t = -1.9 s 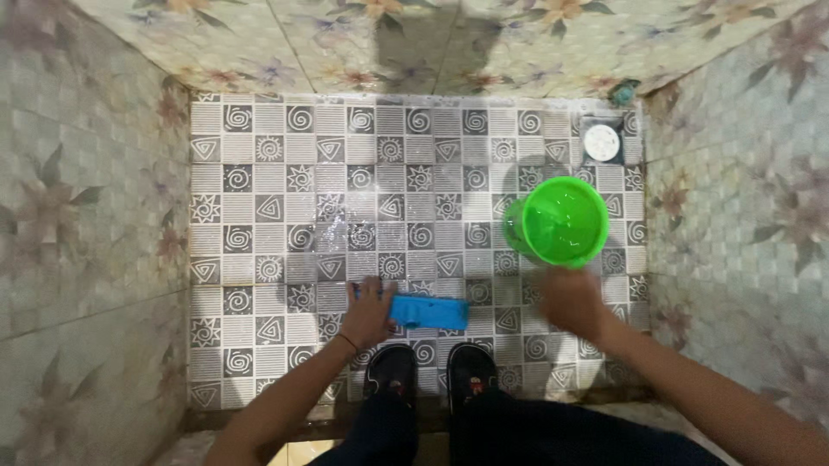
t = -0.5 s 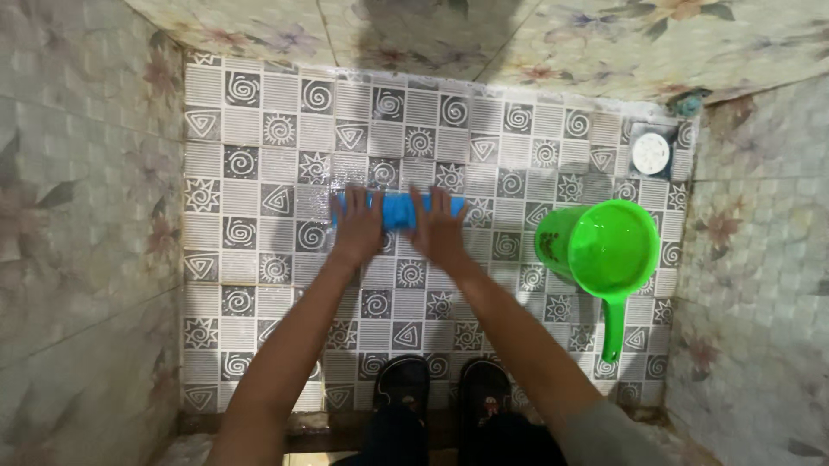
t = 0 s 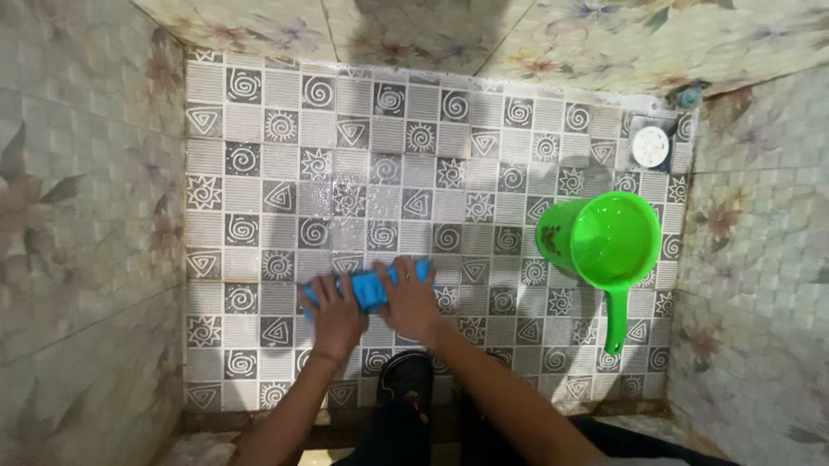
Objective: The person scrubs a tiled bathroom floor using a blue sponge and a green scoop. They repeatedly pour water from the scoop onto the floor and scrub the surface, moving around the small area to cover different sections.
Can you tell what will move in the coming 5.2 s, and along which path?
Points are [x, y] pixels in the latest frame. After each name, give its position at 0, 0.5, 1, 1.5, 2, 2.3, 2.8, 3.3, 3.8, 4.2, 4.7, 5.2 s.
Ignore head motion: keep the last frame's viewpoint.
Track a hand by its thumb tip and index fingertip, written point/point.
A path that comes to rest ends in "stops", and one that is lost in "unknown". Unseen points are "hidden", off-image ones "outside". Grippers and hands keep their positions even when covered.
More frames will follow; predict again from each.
blue scrub brush: [368, 289] [361, 211] [326, 200] [275, 275] [236, 248] [250, 283] [365, 292] [407, 297] [407, 237] [411, 263] [412, 268] [422, 283]
left hand: [354, 302]/[343, 267] [346, 221]/[332, 188] [333, 220]/[301, 197] [298, 287]/[248, 281] [258, 261]/[207, 261] [278, 293]/[224, 297] [368, 316]/[346, 280] [397, 320]/[397, 283] [405, 259]/[399, 221] [405, 286]/[402, 245] [405, 293]/[402, 251] [417, 301]/[412, 265]
right hand: [375, 309]/[379, 258] [365, 224]/[373, 180] [350, 217]/[343, 167] [392, 295]/[392, 262] [386, 290]/[379, 255] [380, 323]/[371, 289] [394, 300]/[375, 271] [420, 317]/[417, 275] [423, 254]/[416, 214] [426, 280]/[418, 240] [427, 287]/[418, 245] [438, 301]/[428, 261]

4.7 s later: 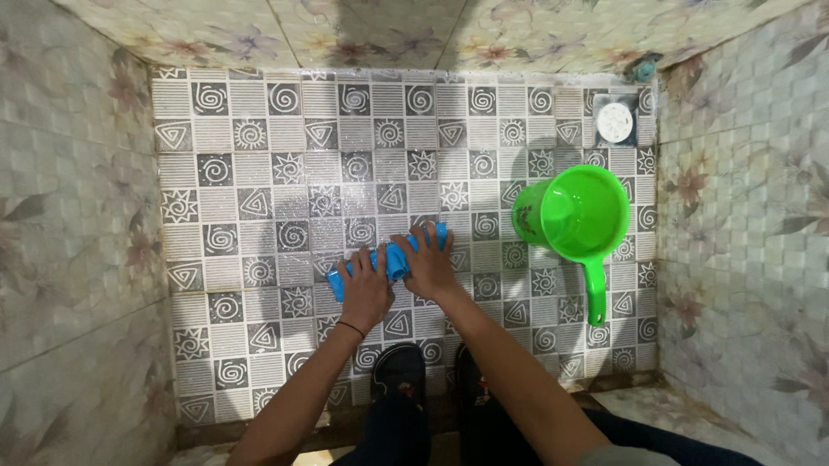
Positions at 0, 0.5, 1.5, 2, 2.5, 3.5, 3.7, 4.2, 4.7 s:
blue scrub brush: [391, 260] [404, 275] [422, 247] [422, 251] [423, 277] [485, 243] [485, 239] [495, 288] [508, 287]
green plastic water scoop: [579, 216] [579, 216] [579, 216] [579, 216] [579, 216] [579, 216] [579, 216] [579, 216] [540, 183]
left hand: [387, 285]/[379, 245] [400, 294]/[391, 258] [420, 266]/[413, 228] [415, 270]/[412, 234] [416, 283]/[431, 255] [417, 271]/[425, 237] [422, 271]/[433, 239] [533, 228]/[514, 202] [499, 188]/[496, 172]
right hand: [409, 279]/[395, 238] [421, 291]/[407, 252] [438, 262]/[429, 223] [435, 267]/[430, 228] [418, 299]/[447, 262] [466, 262]/[507, 246] [462, 262]/[511, 246] [493, 310]/[512, 274] [498, 314]/[529, 281]

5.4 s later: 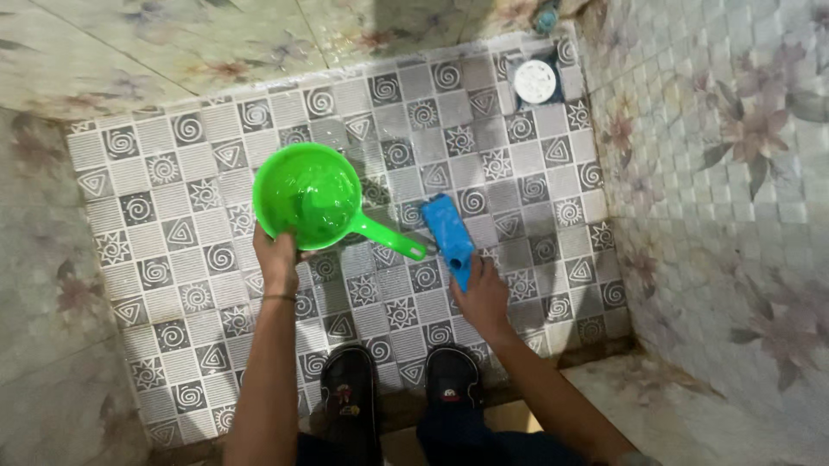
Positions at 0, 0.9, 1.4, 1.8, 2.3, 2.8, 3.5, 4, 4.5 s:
blue scrub brush: [456, 254] [482, 157] [479, 219] [547, 223] [574, 225] [545, 211] [465, 289] [484, 292] [524, 290]
left hand: [291, 232]/[278, 216] [475, 272]/[472, 242] [470, 285]/[469, 262] [455, 292]/[458, 278] [482, 296]/[487, 283] [477, 300]/[478, 285] [472, 315]/[487, 285] [499, 307]/[508, 277] [531, 304]/[539, 280]
right hand: [454, 280]/[478, 253] [469, 186]/[494, 156] [472, 243]/[496, 211] [526, 232]/[556, 225] [552, 233]/[598, 220] [530, 221]/[567, 205] [459, 317]/[482, 285] [469, 312]/[498, 288] [504, 288]/[538, 273]

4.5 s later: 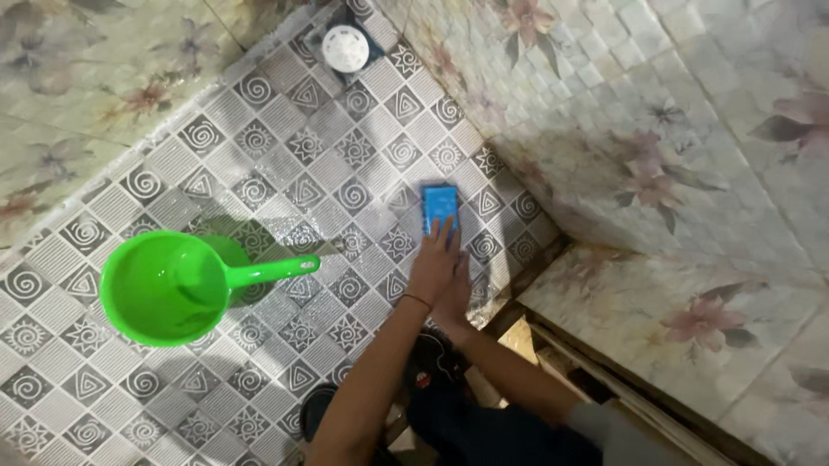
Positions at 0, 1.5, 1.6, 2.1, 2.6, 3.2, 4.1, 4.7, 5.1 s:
blue scrub brush: [443, 246] [458, 254] [460, 252] [483, 219] [499, 249] [479, 270] [398, 256] [351, 255] [415, 356]
left hand: [459, 253]/[455, 227] [475, 261]/[454, 233] [471, 260]/[447, 232] [468, 255]/[460, 235] [466, 288]/[464, 275] [458, 299]/[448, 280] [388, 304]/[375, 281] [342, 294]/[323, 272] [389, 363]/[381, 347]
right hand: [421, 257]/[443, 226] [440, 288]/[466, 244] [467, 272]/[479, 231] [473, 238]/[482, 199] [484, 261]/[503, 224] [464, 287]/[475, 256] [390, 275]/[393, 239] [353, 264]/[342, 235] [418, 369]/[419, 330]

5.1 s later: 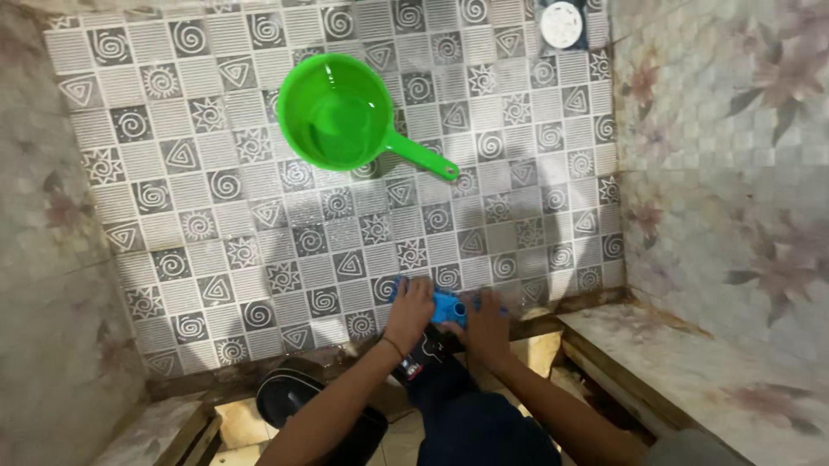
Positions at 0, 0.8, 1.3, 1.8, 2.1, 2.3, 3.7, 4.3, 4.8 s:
blue scrub brush: [451, 308] [401, 294] [361, 238] [295, 237] [344, 300] [350, 300] [312, 320] [261, 332] [221, 347]
left hand: [426, 301]/[426, 284] [366, 303]/[366, 291] [344, 245]/[323, 237] [267, 233]/[263, 238] [309, 300]/[313, 309] [316, 306]/[319, 312] [291, 327]/[287, 332] [232, 335]/[230, 335] [217, 342]/[192, 348]
right hand: [446, 320]/[465, 290] [399, 312]/[396, 277] [360, 258]/[357, 224] [300, 258]/[289, 221] [346, 316]/[334, 283] [355, 317]/[343, 287] [320, 333]/[291, 311] [273, 344]/[252, 314] [238, 350]/[206, 331]

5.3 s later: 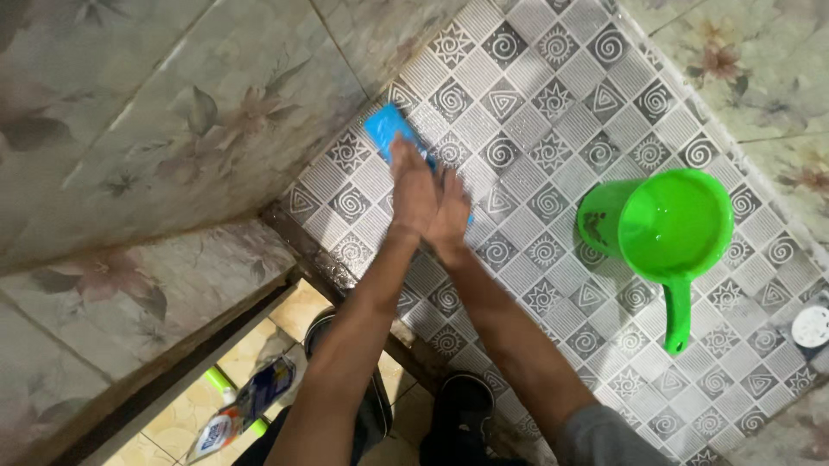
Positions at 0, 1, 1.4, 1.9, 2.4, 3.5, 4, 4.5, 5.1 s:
blue scrub brush: [420, 166] [428, 143] [422, 185] [440, 211] [453, 230] [459, 281] [523, 212] [480, 348] [505, 321]
left hand: [435, 178]/[410, 151] [453, 155]/[435, 141] [447, 207]/[432, 193] [458, 211]/[446, 196] [469, 240]/[462, 232] [468, 293]/[473, 278] [529, 225]/[529, 216] [448, 319]/[454, 315] [474, 309]/[483, 301]
right hand: [418, 204]/[439, 173] [423, 175]/[440, 147] [420, 199]/[431, 172] [438, 240]/[460, 200] [442, 257]/[458, 230] [450, 317]/[465, 285] [515, 251]/[536, 230] [484, 375]/[493, 333] [498, 346]/[522, 308]

